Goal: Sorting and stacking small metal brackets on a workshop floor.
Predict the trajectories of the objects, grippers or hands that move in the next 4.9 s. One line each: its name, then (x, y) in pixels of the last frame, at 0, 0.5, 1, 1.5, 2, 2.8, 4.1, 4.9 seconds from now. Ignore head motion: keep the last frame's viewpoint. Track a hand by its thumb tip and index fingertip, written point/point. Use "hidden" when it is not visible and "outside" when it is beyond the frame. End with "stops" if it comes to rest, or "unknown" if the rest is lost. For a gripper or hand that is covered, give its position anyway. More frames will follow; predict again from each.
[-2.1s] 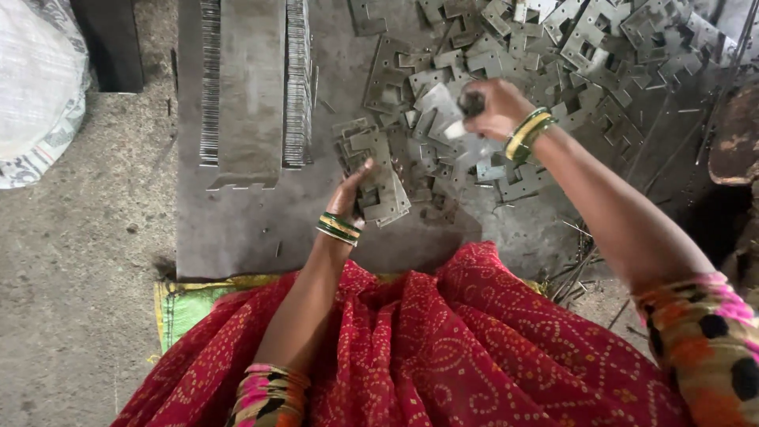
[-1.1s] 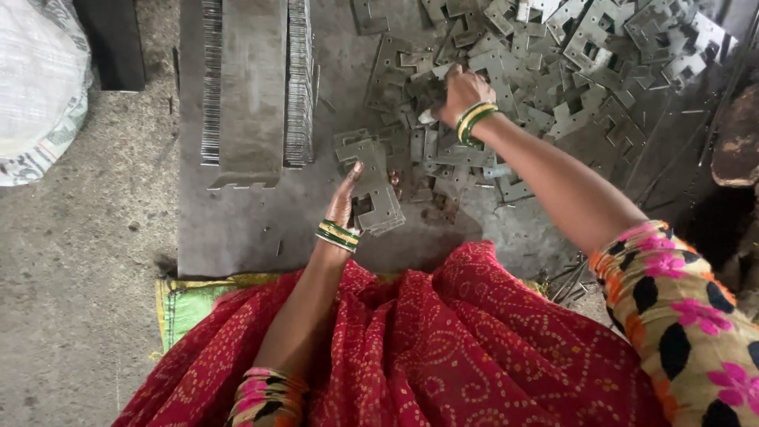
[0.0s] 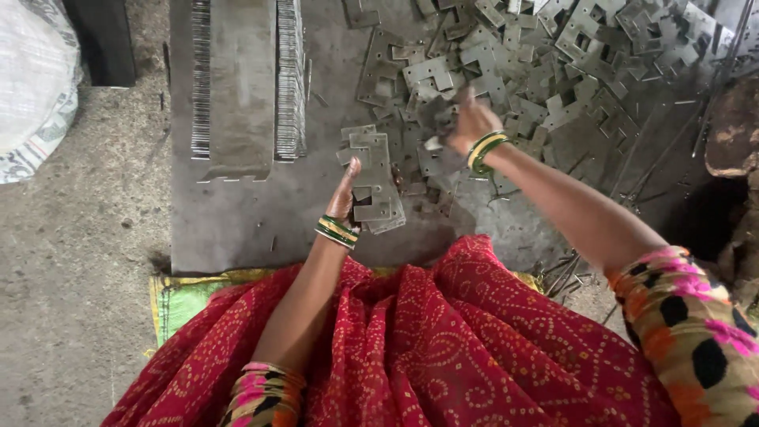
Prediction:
stack of notched metal brackets: (374, 179) (372, 179) (371, 174) (372, 177) (374, 178) (378, 174) (295, 89) (223, 97)
left hand: (354, 160)/(378, 164) (329, 154)/(344, 153) (324, 147)/(379, 151) (337, 153)/(375, 154) (332, 151)/(365, 148) (364, 173)/(380, 159) (271, 127)/(259, 80) (73, 56)/(184, 52)
right hand: (444, 138)/(472, 93) (443, 141)/(442, 114) (464, 152)/(445, 136) (459, 151)/(430, 123) (444, 147)/(431, 121) (453, 83)/(452, 71) (294, 111)/(292, 26) (252, 126)/(229, 57)

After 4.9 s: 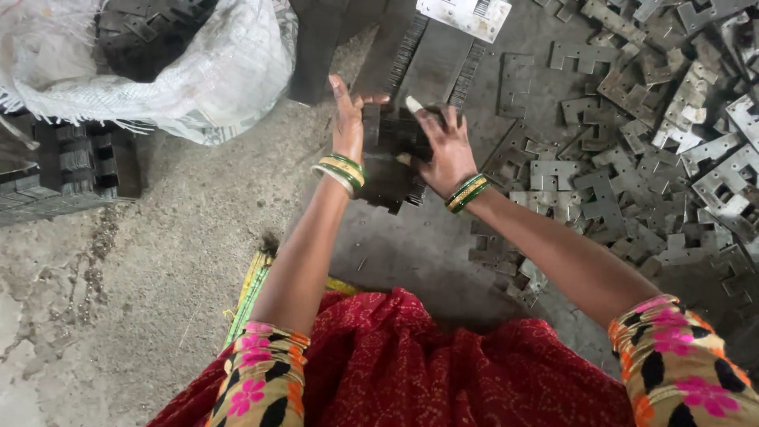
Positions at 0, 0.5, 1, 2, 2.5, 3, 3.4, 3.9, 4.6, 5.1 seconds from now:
stack of notched metal brackets: (401, 133) (435, 45) hidden hidden hidden hidden hidden hidden hidden hidden
stack of notched metal brackets: hidden hidden hidden hidden (500, 217) (498, 206) (508, 212) (531, 213) (516, 226) (509, 243)
left hand: (330, 80)/(387, 95) (400, 103)/(371, 73) (466, 113)/(438, 79) (531, 218)/(528, 205) (515, 199)/(512, 202) (508, 174)/(500, 183) (519, 198)/(502, 182) (543, 180)/(551, 208) (523, 216)/(524, 208) (516, 224)/(504, 223)
right hand: (408, 159)/(419, 108) (446, 76)/(444, 29) (594, 113)/(599, 91) (588, 231)/(612, 216) (593, 220)/(611, 208) (586, 230)/(598, 209) (611, 195)/(637, 162) (570, 255)/(599, 235) (575, 270)/(589, 255) (588, 265)/(593, 249)

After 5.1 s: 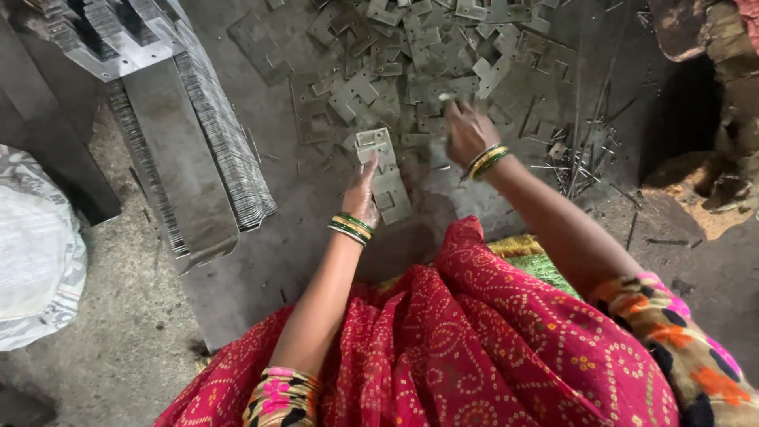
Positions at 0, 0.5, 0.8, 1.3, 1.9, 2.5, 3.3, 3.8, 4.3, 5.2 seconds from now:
stack of notched metal brackets: (383, 176) (376, 179) (386, 173) (382, 170) (368, 170) (345, 176) (360, 179) (362, 173) (357, 177) (358, 185)
left hand: (369, 159)/(368, 161) (381, 170)/(377, 158) (370, 166)/(373, 151) (377, 166)/(361, 162) (339, 150)/(374, 142) (330, 156)/(352, 160) (328, 164)/(332, 153) (371, 170)/(364, 166) (317, 158)/(360, 160) (328, 161)/(365, 162)
right hand: (452, 139)/(446, 122) (458, 147)/(461, 105) (463, 139)/(453, 112) (484, 135)/(463, 122) (413, 155)/(422, 134) (426, 168)/(444, 149) (412, 162)/(414, 135) (426, 166)/(423, 142) (409, 202)/(403, 189) (408, 159)/(389, 135)

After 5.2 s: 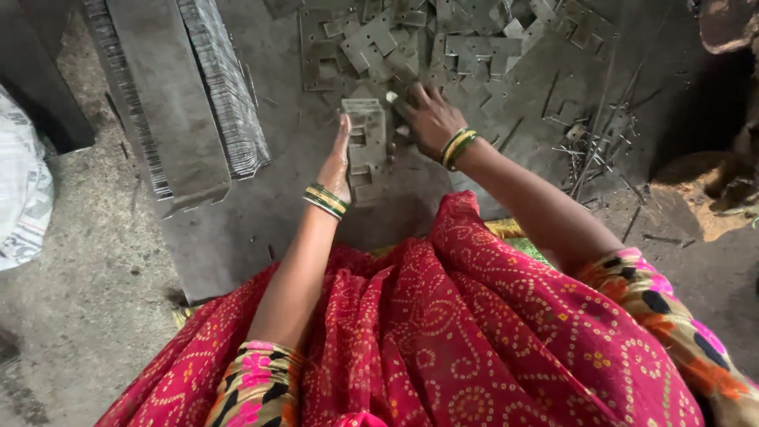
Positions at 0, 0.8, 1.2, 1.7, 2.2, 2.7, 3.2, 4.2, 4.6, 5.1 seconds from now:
stack of notched metal brackets: (366, 148) (336, 143) (327, 140) (321, 152) (333, 158) (330, 144) (346, 141) (363, 139) (338, 142) (314, 131)
notched metal bracket: (441, 135) (441, 135) (453, 128) (496, 143) stops
left hand: (338, 118)/(375, 124) (302, 115)/(342, 118) (289, 114)/(334, 118) (286, 126)/(325, 130) (298, 131)/(336, 128) (295, 120)/(336, 115) (309, 112)/(350, 102) (321, 104)/(368, 106) (303, 117)/(341, 113) (281, 112)/(317, 99)
right hand: (420, 129)/(402, 100) (427, 102)/(402, 85) (479, 130)/(459, 118) (413, 102)/(424, 56) outside (397, 76)/(408, 10) (412, 35)/outside (371, 30)/outside outside (362, 42)/(330, 28)

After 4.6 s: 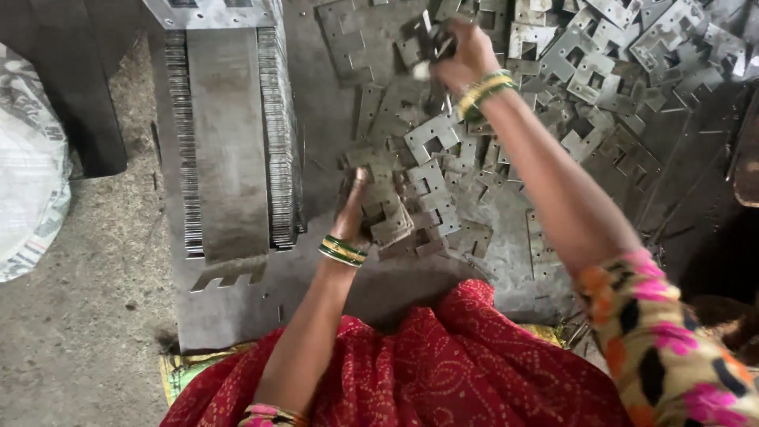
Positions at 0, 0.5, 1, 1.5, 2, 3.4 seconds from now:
stack of notched metal brackets: (379, 198) (359, 183) (382, 186) (367, 186) (365, 184) (379, 200)
left hand: (355, 170)/(386, 172) (335, 161)/(368, 156) (349, 169)/(367, 160) (344, 182)/(366, 172) (349, 206)/(375, 185) (349, 210)/(376, 194)
right hand: (428, 65)/(447, 26) (414, 115)/(389, 97) (455, 137)/(427, 115) (434, 148)/(432, 136) (442, 179)/(467, 134) (460, 173)/(468, 147)

